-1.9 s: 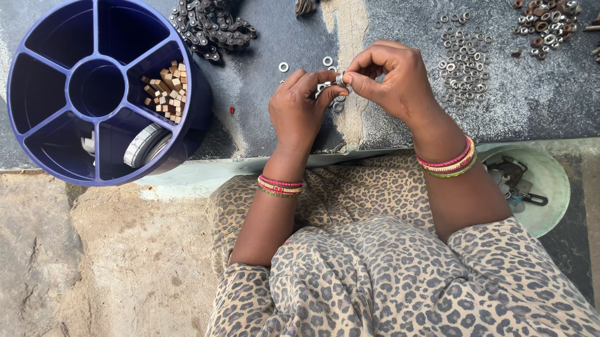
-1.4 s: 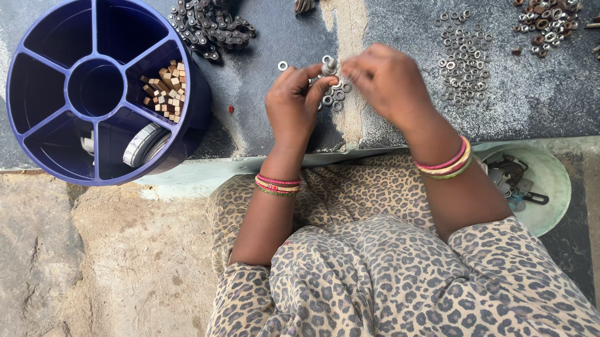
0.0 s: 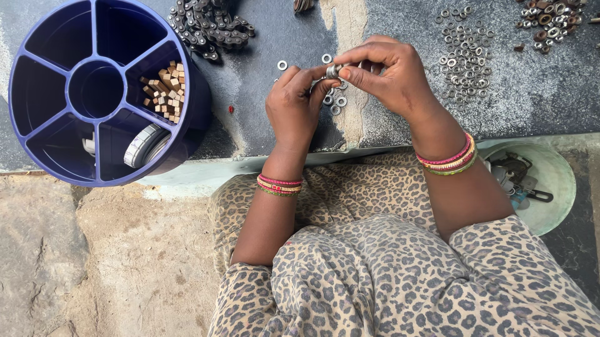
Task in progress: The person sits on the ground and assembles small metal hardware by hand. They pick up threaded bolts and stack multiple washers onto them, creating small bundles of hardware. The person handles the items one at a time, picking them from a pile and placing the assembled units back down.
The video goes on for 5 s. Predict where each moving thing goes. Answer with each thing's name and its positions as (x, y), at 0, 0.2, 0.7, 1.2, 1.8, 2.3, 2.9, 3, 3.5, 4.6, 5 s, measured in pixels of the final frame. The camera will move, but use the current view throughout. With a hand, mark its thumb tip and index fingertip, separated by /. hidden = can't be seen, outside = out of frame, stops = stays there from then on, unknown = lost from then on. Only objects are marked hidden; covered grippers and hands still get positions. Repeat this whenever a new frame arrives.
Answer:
bolt with stacked washers: (333, 71) (327, 66) (326, 66) (327, 67) (333, 74) (325, 69) (335, 77) (338, 78) (316, 62) (345, 79) (348, 78)
left hand: (337, 81)/(325, 67) (332, 77)/(319, 65) (333, 78)/(317, 66) (333, 79)/(318, 65) (338, 84)/(324, 71) (329, 82)/(316, 71) (337, 86)/(330, 66) (338, 86)/(331, 66) (323, 76)/(326, 65) (346, 88)/(340, 72) (349, 89)/(342, 71)
right hand: (343, 74)/(340, 59) (342, 76)/(340, 62) (335, 93)/(338, 78) (337, 86)/(340, 76) (344, 69)/(344, 52) (357, 86)/(370, 72) (346, 72)/(346, 64) (347, 70)/(346, 64) (339, 80)/(348, 67) (357, 85)/(357, 68) (358, 82)/(359, 70)

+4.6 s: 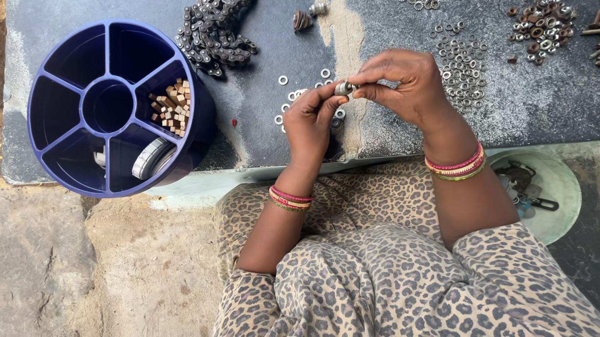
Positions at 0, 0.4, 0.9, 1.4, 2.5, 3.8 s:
right hand: (355, 94)/(354, 78) (356, 92)/(356, 80) (356, 82)/(361, 72) (367, 74)/(365, 78) (357, 82)/(353, 77) (353, 84)/(356, 92)

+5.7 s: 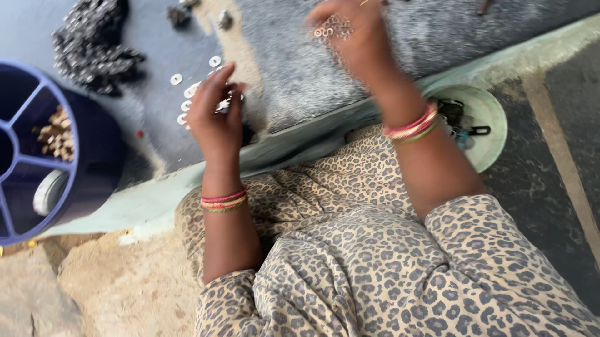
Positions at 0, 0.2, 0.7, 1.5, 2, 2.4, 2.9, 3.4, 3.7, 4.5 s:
bolt with stacked washers: hidden (231, 99) (153, 105) (216, 107) (238, 101) (251, 94) (253, 95) (253, 94) (253, 88) (252, 88)
left hand: (240, 88)/(232, 67) (226, 99)/(220, 81) (163, 105)/(156, 85) (229, 101)/(219, 87) (239, 103)/(235, 92) (248, 105)/(243, 94) (255, 102)/(238, 80) (252, 101)/(237, 80) (254, 97)/(237, 79) (257, 96)/(239, 79)
right hand: (293, 51)/(295, 42) (237, 100)/(245, 84) (225, 128)/(211, 119) (261, 104)/(249, 95) (265, 101)/(258, 92) (270, 81)/(263, 75) (267, 89)/(260, 79) (265, 82)/(256, 75) (261, 79)/(255, 71) (258, 80)/(253, 70)

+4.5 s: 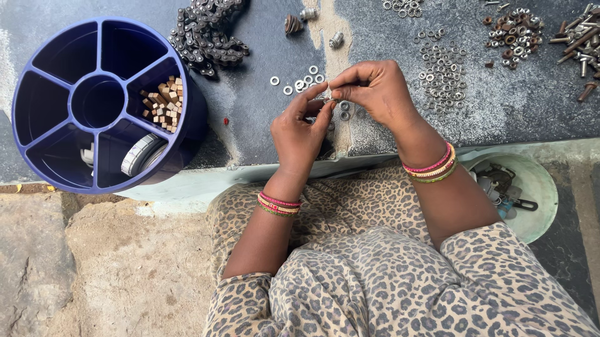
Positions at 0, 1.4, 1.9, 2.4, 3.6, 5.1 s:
bolt with stacked washers: (329, 95) (329, 87) (319, 87) (321, 88) (322, 93) (325, 91)
left hand: (332, 104)/(323, 85) (324, 96)/(323, 82) (317, 93)/(315, 80) (318, 95)/(314, 82) (324, 103)/(317, 85) (325, 102)/(317, 82)
right hand: (335, 90)/(334, 81) (340, 80)/(342, 68) (345, 81)/(339, 68) (345, 93)/(344, 83) (348, 87)/(345, 75) (348, 114)/(352, 102)

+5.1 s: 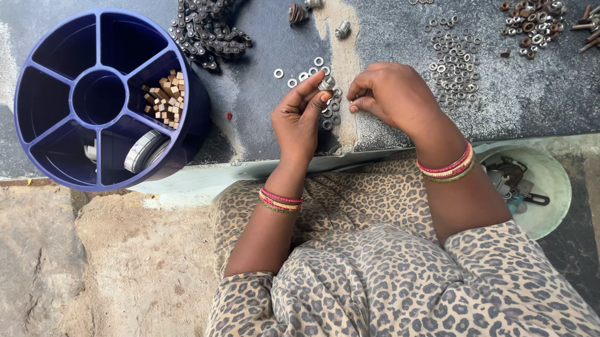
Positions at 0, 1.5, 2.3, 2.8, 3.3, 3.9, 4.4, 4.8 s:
bolt with stacked washers: (327, 84) (333, 89) (342, 99) (369, 110) (396, 118) (377, 110) stops
left hand: (327, 96)/(319, 75) (332, 100)/(324, 82) (346, 110)/(336, 82) (374, 120)/(368, 99) (397, 128)/(398, 109) (376, 121)/(378, 96) (373, 119)/(375, 95) (371, 122)/(372, 97)
right hand: (351, 107)/(355, 95) (356, 100)/(356, 92) (349, 89)/(343, 84) (434, 58)/(438, 50) (495, 64)/(503, 65) (489, 79)/(492, 74) (472, 66)/(474, 58) (395, 108)/(391, 94)

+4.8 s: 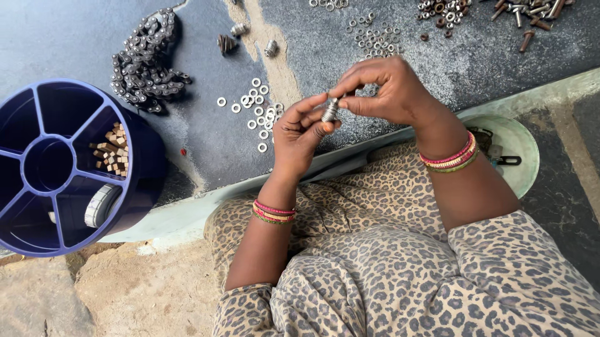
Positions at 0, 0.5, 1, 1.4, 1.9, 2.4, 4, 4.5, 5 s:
bolt with stacked washers: (330, 112) (334, 115) (331, 112) (334, 111) (330, 105) (337, 107) (257, 75) (259, 65) (259, 65)
left hand: (329, 123)/(324, 99) (331, 127)/(328, 110) (329, 124)/(328, 108) (330, 122)/(328, 105) (326, 117)/(324, 100) (328, 117)/(327, 102) (265, 88)/(254, 66) (261, 92)/(256, 57) (268, 112)/(261, 84)
right hand: (343, 106)/(337, 94) (346, 110)/(341, 100) (349, 97)/(352, 97) (343, 97)/(347, 101) (348, 97)/(346, 95) (339, 97)/(350, 102) (434, 25)/(441, 32) unknown

